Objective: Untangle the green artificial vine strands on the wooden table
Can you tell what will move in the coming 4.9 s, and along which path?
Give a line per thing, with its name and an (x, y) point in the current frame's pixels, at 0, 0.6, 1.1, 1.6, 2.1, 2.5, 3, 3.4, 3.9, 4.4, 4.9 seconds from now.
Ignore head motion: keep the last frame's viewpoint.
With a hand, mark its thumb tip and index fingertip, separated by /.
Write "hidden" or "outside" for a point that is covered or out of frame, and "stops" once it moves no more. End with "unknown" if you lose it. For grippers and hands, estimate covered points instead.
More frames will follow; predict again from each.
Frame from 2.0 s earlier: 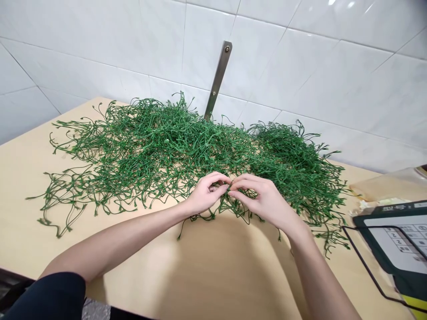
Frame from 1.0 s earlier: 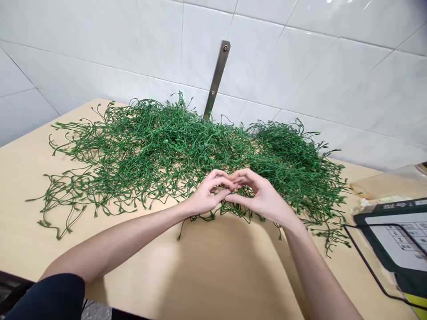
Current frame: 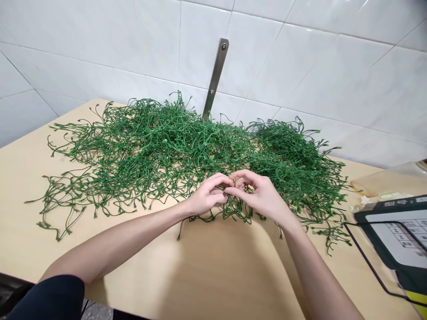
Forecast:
left hand: (228, 200)/(234, 190) (233, 195)/(235, 192) (234, 199)/(235, 191) (227, 196)/(233, 191) (228, 198)/(233, 192) (231, 196)/(227, 186) (235, 192)/(229, 185) (231, 188)/(230, 188) (239, 197)/(234, 194) (231, 181)/(227, 195) (231, 176)/(226, 185)
right hand: (226, 189)/(229, 183) (226, 192)/(227, 179) (225, 192)/(227, 185) (225, 191)/(227, 181) (226, 186)/(224, 181) (227, 190)/(224, 180) (230, 182)/(226, 179) (234, 179)/(232, 175) (233, 177)/(231, 176) (225, 186)/(219, 184) (241, 171)/(246, 188)

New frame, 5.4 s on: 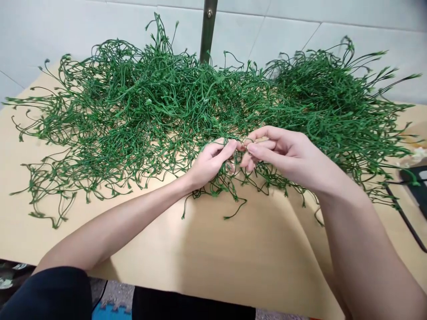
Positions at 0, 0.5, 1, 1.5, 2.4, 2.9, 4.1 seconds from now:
small tangle of green vine strands: (240, 151) (247, 147) (244, 149) (253, 146) (241, 148) stops
left hand: (242, 140)/(244, 157) (248, 152)/(239, 152) (249, 155)/(235, 146) (251, 155)/(242, 160) (247, 151)/(237, 147) stops
right hand: (245, 147)/(246, 150) (269, 119)/(263, 134) (238, 153)/(248, 144) (273, 121)/(271, 119) (251, 145)/(246, 117) (248, 146)/(242, 146) (240, 147)/(251, 167)

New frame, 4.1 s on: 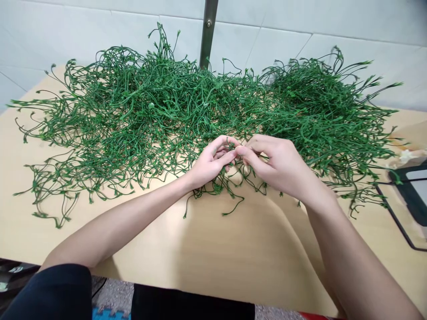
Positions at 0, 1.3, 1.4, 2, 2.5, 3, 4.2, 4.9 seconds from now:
left hand: (245, 152)/(237, 148) (249, 163)/(243, 157) (249, 162)/(243, 158) (245, 155)/(239, 162) (249, 155)/(235, 166) (247, 154)/(239, 162) (246, 157)/(237, 167) (243, 158)/(237, 166)
right hand: (238, 149)/(249, 167) (246, 143)/(248, 155) (245, 144)/(248, 155) (243, 148)/(246, 160) (251, 137)/(255, 152) (243, 147)/(241, 154) (241, 150)/(240, 156) (240, 153)/(239, 157)

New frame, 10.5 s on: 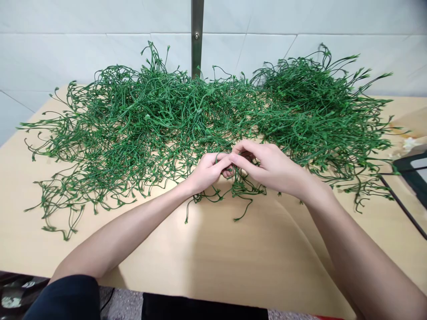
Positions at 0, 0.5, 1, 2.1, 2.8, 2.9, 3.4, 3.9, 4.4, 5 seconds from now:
small tangle of green vine strands: (232, 160) (232, 161) (243, 154) (249, 144) (180, 126) hidden hidden hidden hidden hidden
single green vine strand: (248, 204) (248, 204) (248, 204) (248, 204) (243, 203) (244, 194) (254, 160) (237, 166) (244, 216) (244, 216)
small bunch of green vine strands: hidden hidden hidden hidden hidden hidden hidden hidden (210, 171) (204, 164)
left hand: (239, 155)/(229, 173) (239, 156)/(229, 173) (238, 153)/(237, 163) (255, 156)/(248, 146) (180, 130)/(178, 125) (192, 120)/(186, 116) (252, 152)/(243, 147) (242, 168)/(231, 153) (207, 186)/(212, 170) (187, 168)/(196, 170)
right hand: (229, 158)/(234, 163) (229, 160)/(233, 163) (255, 143)/(253, 149) (258, 148)/(254, 145) (254, 207)/(254, 203) (254, 199)/(258, 200) (240, 169)/(239, 169) (239, 176)/(235, 175) (256, 173)/(237, 172) (254, 167)/(250, 170)

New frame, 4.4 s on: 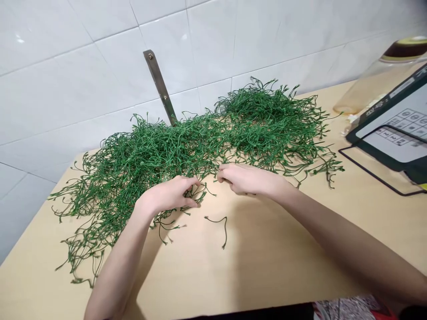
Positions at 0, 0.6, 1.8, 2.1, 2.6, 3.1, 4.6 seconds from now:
small bunch of green vine strands: (199, 190) (194, 187) (211, 189) (212, 185) (214, 185) (214, 189) (200, 199)
left hand: (198, 204)/(201, 189) (180, 193)/(188, 193) (216, 174)/(207, 163) (215, 173)/(205, 164) (220, 178)/(211, 173) (208, 179)/(198, 182) (199, 189)/(188, 188)
right hand: (236, 182)/(223, 185) (232, 178)/(230, 181) (217, 191)/(227, 190) (215, 173)/(220, 179) (212, 169)/(215, 168) (229, 185)/(217, 176) (196, 194)/(202, 196)

